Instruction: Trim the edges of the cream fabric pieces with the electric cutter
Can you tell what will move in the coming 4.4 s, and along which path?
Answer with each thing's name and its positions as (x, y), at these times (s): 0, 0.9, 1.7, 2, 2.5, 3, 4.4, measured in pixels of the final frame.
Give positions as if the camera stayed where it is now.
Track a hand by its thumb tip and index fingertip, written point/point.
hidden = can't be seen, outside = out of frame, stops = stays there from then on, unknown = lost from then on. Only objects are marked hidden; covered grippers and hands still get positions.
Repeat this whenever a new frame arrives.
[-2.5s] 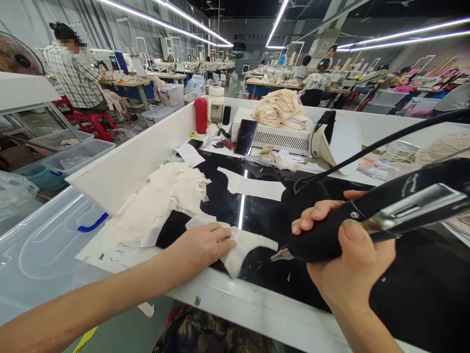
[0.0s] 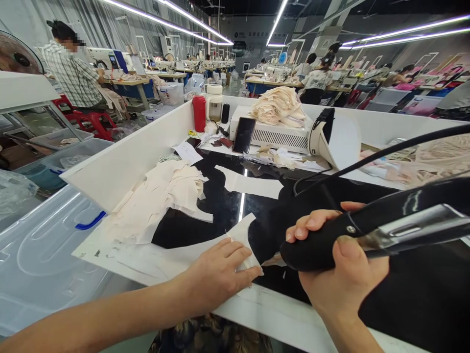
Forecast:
cream fabric piece: (217, 253) (223, 258) (241, 261) (243, 260) (244, 266) (244, 273) (240, 283)
left hand: (248, 273)/(260, 270) (252, 295)/(265, 280) (261, 291)/(263, 274) (252, 282)/(260, 273) (253, 293)/(263, 282) (257, 309)/(266, 286) (242, 277)/(254, 267)
right hand: (329, 228)/(342, 210) (318, 223)/(337, 205) (328, 235)/(340, 211) (327, 234)/(341, 212) (323, 227)/(340, 208) (318, 223)/(338, 207) (323, 237)/(338, 214)

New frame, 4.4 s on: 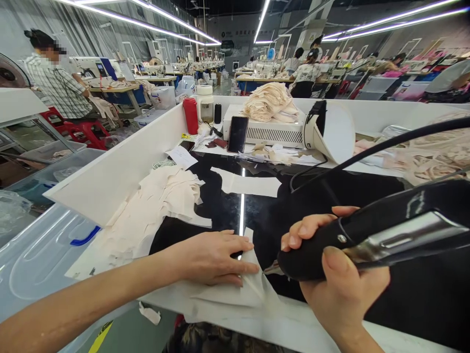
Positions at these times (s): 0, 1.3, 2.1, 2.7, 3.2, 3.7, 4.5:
black electric cutter: (375, 230) (370, 223) (394, 215) hidden hidden hidden hidden
cream fabric piece: (242, 289) (245, 297) (242, 300) (242, 295) (262, 288) (245, 251) (248, 186)
left hand: (244, 283)/(256, 271) (248, 290)/(261, 278) (251, 286)/(263, 267) (260, 263)/(261, 267) (237, 234)/(231, 233) (238, 207)/(232, 225) (230, 177)/(225, 175)
right hand: (320, 241)/(334, 214) (313, 217)/(334, 200) (315, 211)/(340, 191) (302, 242)/(289, 233) (257, 243)/(255, 256) (237, 222)/(242, 232) (268, 176)/(269, 175)

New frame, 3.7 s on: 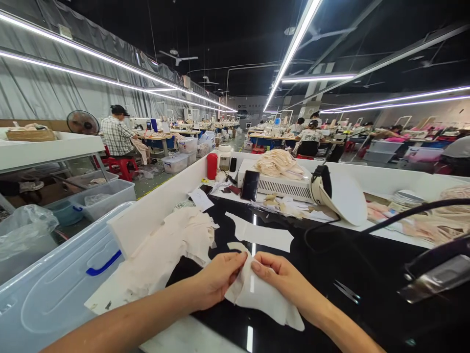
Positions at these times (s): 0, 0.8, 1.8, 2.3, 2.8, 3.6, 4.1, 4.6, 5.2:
cream fabric piece: (257, 289) (260, 233) stops
cream fabric piece: hidden hidden (172, 257) (169, 255) (169, 254) (200, 291) (222, 316) (238, 322) (255, 318)
left hand: (251, 249)/(244, 269) (244, 221)/(238, 219) (200, 222)/(203, 223) (174, 233)/(175, 238) (174, 239)/(175, 246) (217, 265)/(200, 271) (249, 299)/(239, 290) (251, 289)/(247, 295) (275, 317)/(277, 319)
right hand: (250, 263)/(254, 278) (279, 226)/(281, 225) (260, 266)/(252, 260) unknown

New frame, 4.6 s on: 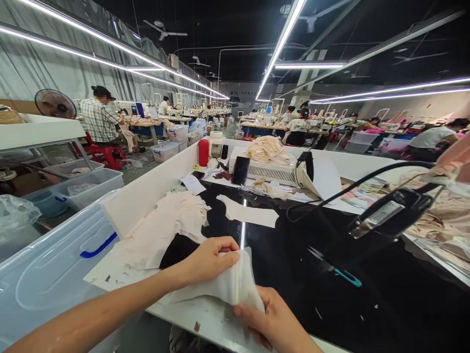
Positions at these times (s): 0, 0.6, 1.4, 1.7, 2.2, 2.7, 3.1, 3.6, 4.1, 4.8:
black electric cutter: (378, 221) (378, 221) (378, 221) (378, 221) (378, 221) (385, 219) (323, 205) (299, 198) (300, 197) (305, 200)
cream fabric piece: (228, 282) (243, 280) (254, 283) (248, 281) (248, 285) (238, 288) (234, 290) (232, 293) (230, 293) (227, 290)
left hand: (239, 256)/(236, 262) (259, 278)/(260, 279) (250, 273)/(255, 276) (248, 300)/(249, 294) (244, 293)/(241, 295) (264, 290)/(263, 294) (268, 292)/(269, 297) (269, 291)/(268, 295) (270, 293)/(269, 293) (268, 295)/(268, 294)
right hand: (228, 305)/(246, 321) (268, 299)/(274, 308) (325, 287)/(357, 322) (278, 325)/(270, 309) unknown

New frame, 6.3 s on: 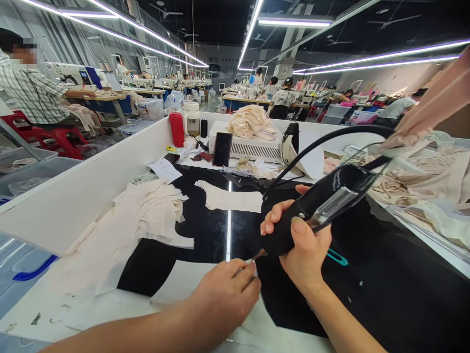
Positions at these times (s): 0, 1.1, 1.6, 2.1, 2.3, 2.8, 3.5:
black electric cutter: (319, 208) (351, 213) (394, 243) (400, 246) (404, 249) (398, 248) (391, 249)
cream fabric piece: (209, 292) (211, 270) (201, 268) stops
left hand: (249, 285)/(253, 286) (244, 261)/(240, 259) (268, 304)/(267, 293) (270, 318)/(269, 295) (272, 324)/(272, 298) (272, 324)/(271, 299) (269, 320)/(269, 297)
right hand: (290, 215)/(297, 189) (308, 221)/(321, 205) (347, 242)/(353, 224) (354, 249)/(359, 226) (353, 254)/(358, 227) (346, 256)/(349, 228) (334, 252)/(345, 230)

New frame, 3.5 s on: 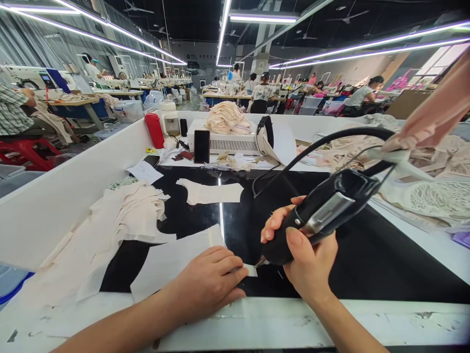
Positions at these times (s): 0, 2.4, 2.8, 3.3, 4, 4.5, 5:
black electric cutter: (322, 214) (308, 232) (328, 222) (312, 212) (300, 212) (313, 213) (318, 215)
cream fabric piece: (187, 260) (201, 256) (196, 257) stops
left hand: (248, 294)/(249, 275) (250, 291)/(239, 273) (241, 289)/(241, 274) (242, 290)/(242, 276) (242, 292)/(245, 277) (240, 288)/(242, 275) (240, 288)/(240, 275)
right hand: (283, 223)/(294, 205) (292, 230)/(299, 210) (293, 232)/(301, 212) (277, 218)/(289, 200) (269, 215)/(281, 202) (277, 218)/(289, 202) (280, 222)/(288, 204)

